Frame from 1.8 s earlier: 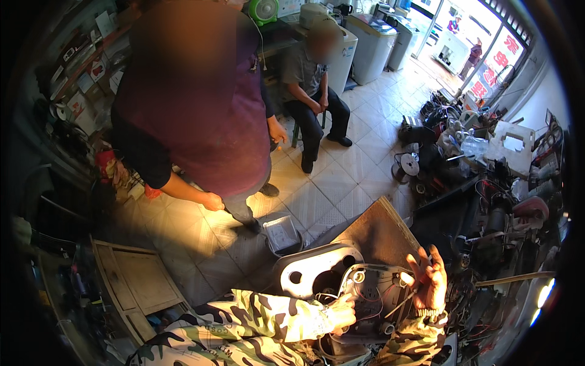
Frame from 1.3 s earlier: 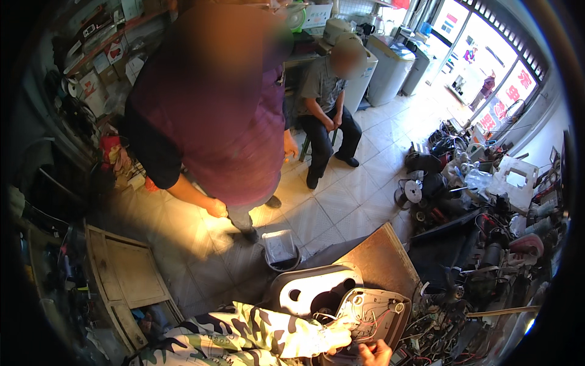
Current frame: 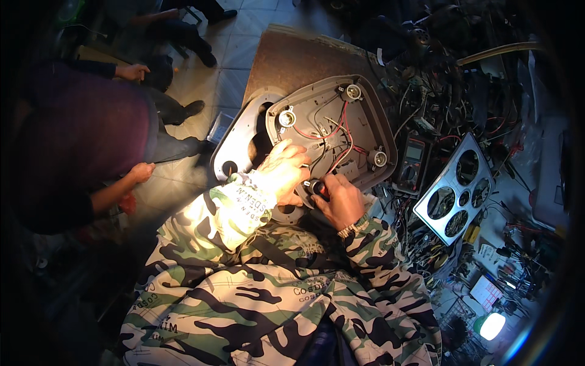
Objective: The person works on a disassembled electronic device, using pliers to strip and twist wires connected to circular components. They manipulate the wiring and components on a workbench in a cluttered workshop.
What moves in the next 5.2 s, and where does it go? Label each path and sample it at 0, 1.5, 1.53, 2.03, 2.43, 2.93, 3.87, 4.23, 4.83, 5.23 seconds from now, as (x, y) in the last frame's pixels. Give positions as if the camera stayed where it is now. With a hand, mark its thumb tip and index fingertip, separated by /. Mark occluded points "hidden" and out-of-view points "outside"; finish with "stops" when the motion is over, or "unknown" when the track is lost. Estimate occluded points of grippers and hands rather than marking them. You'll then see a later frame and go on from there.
gray plastic housing with four lamp sockets: (331, 139) (329, 136) (328, 135) (322, 134) (327, 129) (327, 132) (333, 124) stops
red-handled pliers: (316, 188) (375, 208) (376, 207) (380, 184) hidden hidden hidden hidden hidden hidden
white sleeved wire: (346, 146) (346, 146) (346, 146) (346, 146) (345, 140) (343, 133) (347, 154) (332, 135) (344, 137) (344, 137)
left hand: (297, 199)/(304, 176) (269, 155)/(278, 140) (268, 152)/(276, 140) (271, 138)/(272, 130) (288, 143)/(281, 137) (284, 153)/(281, 129) (302, 154)/(310, 139) (295, 150)/(291, 129) (205, 157)/(184, 139) (261, 186)/(241, 163)
right hand: (315, 197)/(326, 186) (368, 209)/(376, 203) (370, 208)/(377, 202) (379, 189)/(386, 181) (291, 148)/(291, 134) (341, 148)/(343, 146) (351, 165)/(355, 166) (336, 152)/(338, 150) (397, 145)/(412, 122) (353, 180)/(376, 158)

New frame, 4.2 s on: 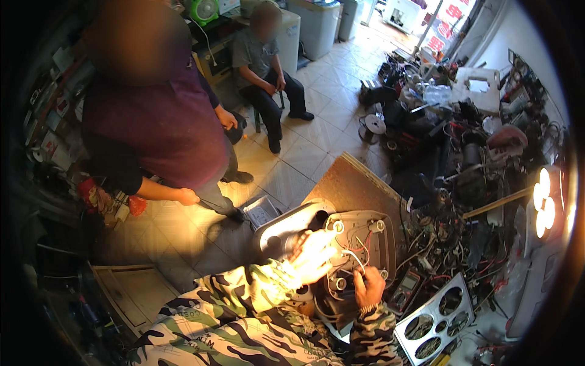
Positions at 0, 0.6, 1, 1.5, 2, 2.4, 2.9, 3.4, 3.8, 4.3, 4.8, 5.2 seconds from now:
white sleeved wire: (357, 260) (368, 264) (368, 264) (368, 264) (368, 264) (368, 264) (368, 264) (368, 264) (368, 264) (360, 254) (362, 245) (368, 263)
left hand: (331, 261)/(336, 246) (260, 234)/(247, 209) (287, 275)/(280, 251) (287, 275)/(282, 253) (282, 274)/(282, 257) (285, 273)/(288, 257) (297, 284)/(296, 263) (302, 294)/(301, 272) (329, 289)/(315, 256) (315, 273)/(308, 246) (317, 278)/(310, 250) (316, 280)/(325, 256)
right hand: (357, 273)/(359, 272) (402, 279)/(418, 265) (357, 297)/(381, 286) (359, 296)/(377, 288) (358, 297)/(376, 289) (358, 294)/(381, 282) (362, 293)/(384, 277) (353, 297)/(368, 284) (361, 295)/(374, 284) (347, 262)/(353, 252) (359, 255)/(359, 251) (365, 279)/(367, 269)

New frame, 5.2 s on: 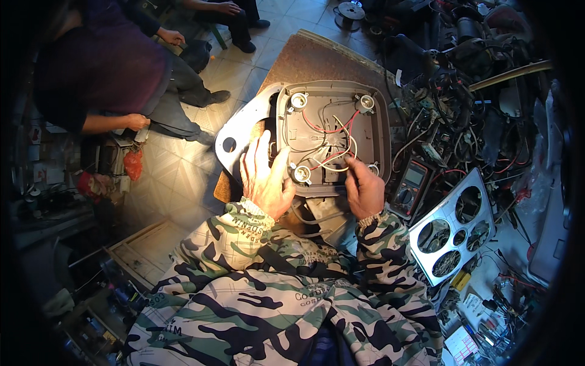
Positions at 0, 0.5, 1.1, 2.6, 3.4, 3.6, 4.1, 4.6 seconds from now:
white sleeved wire: (347, 149) (342, 154) (322, 173) (336, 157) (339, 155) (339, 155) (332, 159) (325, 162)
left hand: (283, 180)/(284, 147) (304, 187)/(321, 170) (301, 174)/(303, 166) (300, 172)/(302, 166) (311, 179)/(316, 168) (306, 177)/(316, 164) (314, 184)/(312, 153) (308, 180)/(311, 157)
right hand: (349, 171)/(348, 158) (322, 194)/(319, 182) (343, 182)/(342, 173) (334, 176)/(335, 167) (333, 179)/(334, 171) (342, 174)/(342, 167) (348, 160)/(344, 156) (341, 164)/(339, 157)

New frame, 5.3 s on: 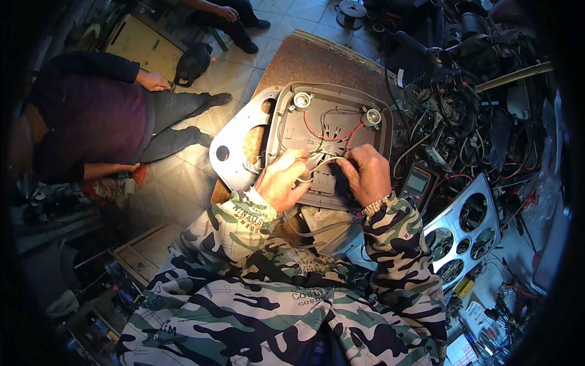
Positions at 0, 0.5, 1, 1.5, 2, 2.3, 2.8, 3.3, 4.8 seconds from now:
white sleeved wire: (329, 160) (312, 158) (300, 180) (297, 182) (299, 184) (303, 180) (316, 172) (334, 159) (334, 159)
left hand: (306, 186)/(306, 171) (301, 192)/(302, 185) (304, 194)/(302, 168) (295, 176)/(290, 166) (294, 172)/(289, 166) (300, 177)/(297, 171) (318, 168)/(310, 166) (307, 189)/(314, 155) (317, 196)/(317, 186)
right hand: (342, 160)/(347, 158) (319, 164)/(318, 167) (309, 165)/(306, 159) (300, 170)/(297, 167) (301, 169)/(295, 166) (325, 163)/(322, 153) (333, 213)/(339, 204) (346, 204)/(343, 198) (343, 199)/(345, 193)

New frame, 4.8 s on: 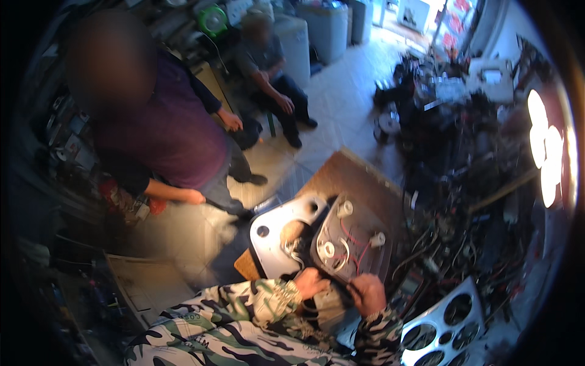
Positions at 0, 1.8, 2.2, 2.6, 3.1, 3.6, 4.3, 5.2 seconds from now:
gray plastic housing with four lamp sockets: (351, 243) (362, 263) (359, 247) (358, 249) (358, 248) (364, 249) (362, 246) (363, 244)
left hand: (325, 284)/(326, 277) (346, 274)/(346, 257) (344, 273)/(345, 260) (346, 277)/(344, 272) (343, 280)/(354, 268) (332, 275)/(356, 247) (328, 274)/(354, 254) (333, 279)/(354, 260)
right hand: (347, 288)/(350, 283) (352, 275)/(354, 264) (346, 278)/(353, 263) (349, 282)/(352, 269) (346, 281)/(344, 274) (342, 278)/(344, 271) (342, 276)/(348, 268) (346, 284)/(347, 278)

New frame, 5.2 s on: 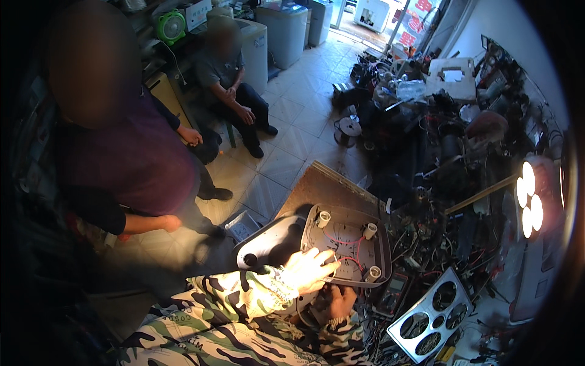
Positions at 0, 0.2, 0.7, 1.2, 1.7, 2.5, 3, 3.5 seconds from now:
left hand: (321, 282)/(339, 261) (325, 276)/(337, 258) (324, 277)/(337, 260) (326, 277)/(337, 261) (321, 279)/(333, 262) (326, 277)/(334, 263) (330, 277)/(339, 264) (324, 276)/(322, 272)
right hand: (332, 285)/(332, 279) (341, 292)/(342, 289) (362, 306)/(364, 303) (348, 298)/(352, 291) (327, 284)/(333, 279) (341, 270)/(347, 264) (350, 278)/(356, 273) (365, 290)/(369, 291)

